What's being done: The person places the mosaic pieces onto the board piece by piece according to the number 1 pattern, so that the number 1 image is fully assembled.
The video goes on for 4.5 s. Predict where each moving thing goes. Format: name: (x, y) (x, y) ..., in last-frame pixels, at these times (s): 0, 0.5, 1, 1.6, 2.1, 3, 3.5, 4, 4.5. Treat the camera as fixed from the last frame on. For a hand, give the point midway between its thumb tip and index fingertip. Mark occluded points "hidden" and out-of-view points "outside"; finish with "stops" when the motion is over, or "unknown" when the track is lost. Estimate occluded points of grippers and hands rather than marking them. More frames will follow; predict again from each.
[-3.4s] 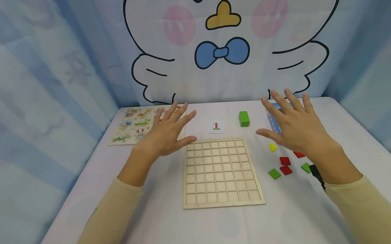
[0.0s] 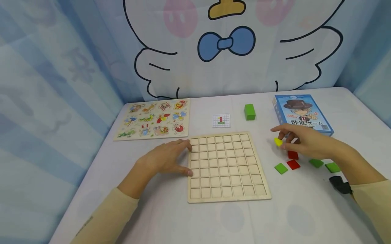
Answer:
yellow triangular mosaic tile: (278, 142) (265, 135) (244, 133) (224, 136) (212, 141) (210, 146) stops
right hand: (275, 140) (264, 135) (244, 135) (224, 137) (213, 143) (210, 146) (216, 151) (225, 145) (246, 142)

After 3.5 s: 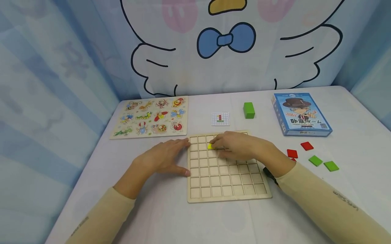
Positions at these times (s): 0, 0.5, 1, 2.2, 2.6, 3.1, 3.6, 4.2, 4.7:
red square mosaic tile: (307, 146) (307, 146) (307, 146) (307, 146) (307, 146) (307, 146) (308, 146) (305, 144) (296, 132)
right hand: (216, 150) (225, 144) (246, 142) (296, 142) (301, 143) (303, 146) (303, 146) (301, 145) (296, 132)

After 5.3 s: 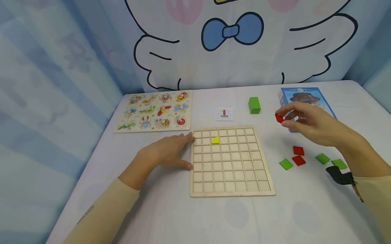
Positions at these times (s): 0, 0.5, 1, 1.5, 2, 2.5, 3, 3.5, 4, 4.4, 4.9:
red square mosaic tile: (279, 118) (256, 125) (237, 132) (226, 138) (223, 140) stops
right hand: (280, 122) (256, 127) (237, 132) (227, 137) (224, 138) (224, 137) (229, 136) (243, 134) (260, 132) (277, 133) (292, 138)

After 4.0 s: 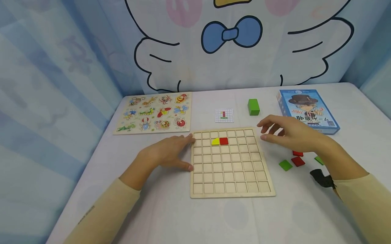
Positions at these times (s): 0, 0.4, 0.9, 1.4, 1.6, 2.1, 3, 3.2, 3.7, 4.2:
red square mosaic tile: (298, 153) (298, 153) (298, 153) (298, 153) (298, 153) (298, 153) (296, 148) (295, 143) (282, 135) (265, 134)
right hand: (260, 133) (276, 134) (291, 139) (296, 146) (296, 149) (294, 149) (295, 147) (294, 142) (283, 137) (264, 136)

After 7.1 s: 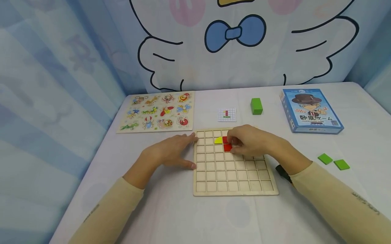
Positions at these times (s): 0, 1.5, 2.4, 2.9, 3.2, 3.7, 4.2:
right hand: (232, 148) (273, 135) (296, 143) (300, 152) (301, 156) (301, 159) (301, 162)

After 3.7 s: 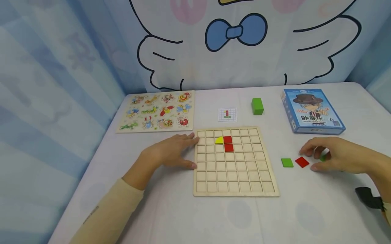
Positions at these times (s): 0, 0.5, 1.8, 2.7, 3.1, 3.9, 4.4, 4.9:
red square mosaic tile: (302, 162) (302, 163) (287, 139) (260, 138) (247, 144) (232, 153) (231, 158) (230, 157)
right hand: (302, 160) (302, 163) (289, 142) (261, 140) (249, 145) (235, 154) (237, 159) (237, 159)

